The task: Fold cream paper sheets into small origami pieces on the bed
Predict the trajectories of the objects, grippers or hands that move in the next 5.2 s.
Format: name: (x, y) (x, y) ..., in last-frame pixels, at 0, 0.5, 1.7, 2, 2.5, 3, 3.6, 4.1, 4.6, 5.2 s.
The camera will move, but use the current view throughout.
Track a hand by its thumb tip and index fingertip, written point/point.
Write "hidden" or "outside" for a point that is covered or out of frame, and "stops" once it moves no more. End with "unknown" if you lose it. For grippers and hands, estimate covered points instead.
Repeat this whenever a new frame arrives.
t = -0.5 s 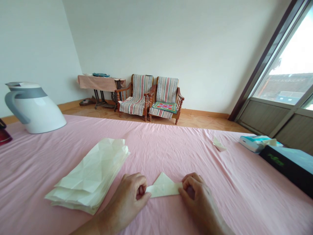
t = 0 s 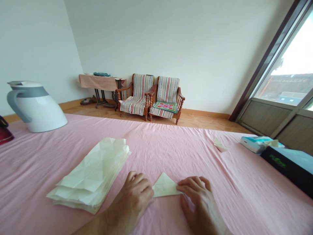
small folded cream paper: (165, 186) (166, 186) (170, 194) (171, 194) (172, 194) (172, 194) (170, 192) (168, 196) (164, 194) (163, 194)
left hand: (154, 199)/(153, 205) (154, 190)/(155, 201) (168, 202)/(173, 197) (166, 201)/(177, 192) (165, 201)/(177, 194) (166, 202)/(178, 193) (165, 203)/(180, 195) (164, 199)/(178, 195) (143, 193)/(161, 192) (148, 187)/(150, 193)
right hand: (184, 194)/(177, 193) (178, 193)/(173, 190) (185, 191)/(178, 185) (190, 190)/(183, 191) (184, 187)/(182, 191) (183, 186)/(182, 189) (193, 187)/(183, 186) (188, 206)/(174, 194) (186, 207)/(172, 190) (185, 205)/(173, 190)

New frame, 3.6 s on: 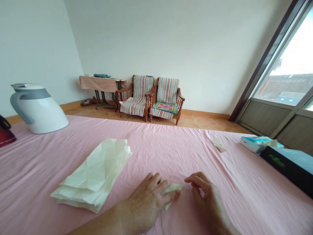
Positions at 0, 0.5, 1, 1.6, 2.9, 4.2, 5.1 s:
small folded cream paper: (171, 191) (169, 195) (166, 193) stops
left hand: (167, 202)/(181, 194) (165, 199)/(178, 194) (145, 193)/(163, 192) (150, 187)/(152, 193) (150, 196)/(156, 195) (151, 185)/(154, 189) (153, 183)/(158, 185)
right hand: (193, 186)/(184, 185) (189, 205)/(175, 194) (187, 206)/(173, 190) (186, 204)/(174, 189) (188, 204)/(174, 195) (185, 192)/(177, 185) (182, 192)/(181, 197)

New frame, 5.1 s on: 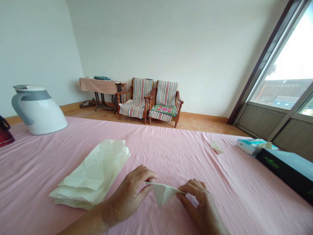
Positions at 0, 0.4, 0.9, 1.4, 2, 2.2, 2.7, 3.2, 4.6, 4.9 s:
small folded cream paper: (163, 193) (163, 191) (163, 180) (166, 169) (165, 168) (165, 168) (168, 179) (169, 181) (169, 179) (169, 178)
left hand: (151, 183)/(156, 185) (157, 183)/(153, 188) (154, 170)/(164, 174) (168, 176)/(165, 165) (170, 176)/(167, 165) (170, 176)/(167, 165) (163, 175)/(166, 165) (159, 181)/(167, 177) (168, 189)/(170, 193) (169, 191)/(169, 194)
right hand: (179, 193)/(177, 197) (182, 191)/(178, 197) (173, 193)/(169, 187) (167, 184)/(164, 183) (169, 185)/(165, 181) (169, 185)/(165, 183) (174, 182)/(170, 183) (181, 181)/(172, 169) (177, 190)/(173, 196) (176, 189)/(172, 198)

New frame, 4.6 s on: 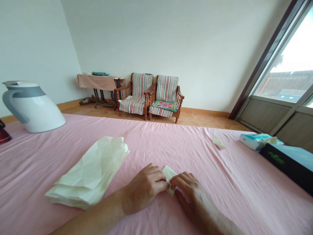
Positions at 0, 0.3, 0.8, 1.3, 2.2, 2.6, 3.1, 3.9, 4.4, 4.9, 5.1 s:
small folded cream paper: (169, 176) (169, 176) (169, 176) (171, 179) (171, 177) (169, 177) (171, 179) (168, 180) (168, 188) stops
left hand: (168, 187)/(170, 190) (169, 189)/(169, 192) (169, 191)/(170, 194) (170, 190)/(169, 194) (169, 199)/(169, 198) (173, 209)/(174, 196) (169, 202)/(173, 196) (166, 191)/(163, 189) (163, 189)/(159, 197) (160, 187)/(157, 189) (161, 184)/(157, 187)
right hand: (177, 188)/(173, 194) (176, 187)/(172, 196) (175, 189)/(172, 197) (182, 186)/(173, 179) (182, 201)/(172, 203) (183, 192)/(171, 180) (185, 193)/(175, 176) (178, 186)/(172, 186) (176, 193)/(171, 195) (175, 182)/(176, 189) (174, 181)/(177, 187)

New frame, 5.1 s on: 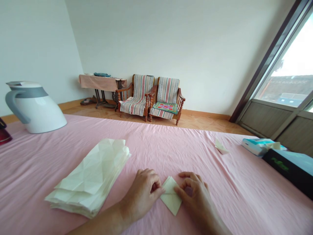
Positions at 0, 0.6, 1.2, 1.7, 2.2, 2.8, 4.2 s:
left hand: (163, 189)/(160, 192) (160, 189)/(159, 193) (161, 188)/(158, 192) (160, 187)/(159, 192) (164, 188)/(168, 188) (170, 187)/(174, 190) (160, 191)/(159, 192)
right hand: (177, 186)/(180, 193) (179, 182)/(181, 191) (182, 186)/(183, 193) (181, 185)/(182, 192) (182, 185)/(182, 191) (185, 199)/(172, 192) (182, 200)/(171, 191)

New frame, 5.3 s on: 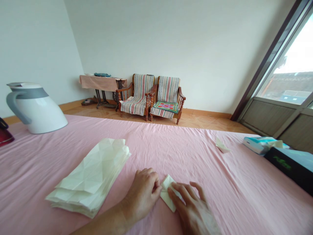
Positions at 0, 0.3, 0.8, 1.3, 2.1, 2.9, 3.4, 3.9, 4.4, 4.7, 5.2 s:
small folded cream paper: (168, 193) (167, 193) (167, 193) (168, 194) (170, 193) (171, 192) (169, 191) (169, 179) (177, 189) (173, 192) (169, 193)
left hand: (158, 186)/(158, 191) (157, 186)/(158, 190) (166, 188)/(169, 194) (167, 188)/(175, 184) (159, 194)/(164, 194) (161, 190)/(157, 194) (156, 186)/(157, 192) (163, 188)/(165, 192) (167, 194)/(168, 181) (163, 187)/(165, 197) (166, 196)/(163, 204)
right hand: (175, 199)/(167, 190) (176, 200)/(166, 189) (175, 198)/(166, 188) (177, 199)/(168, 190) (183, 203)/(177, 191) (185, 202)/(177, 192) (187, 204)/(177, 190) (187, 198)/(180, 180) (191, 191)/(183, 190) (185, 191)/(177, 188) (178, 198)/(171, 204)

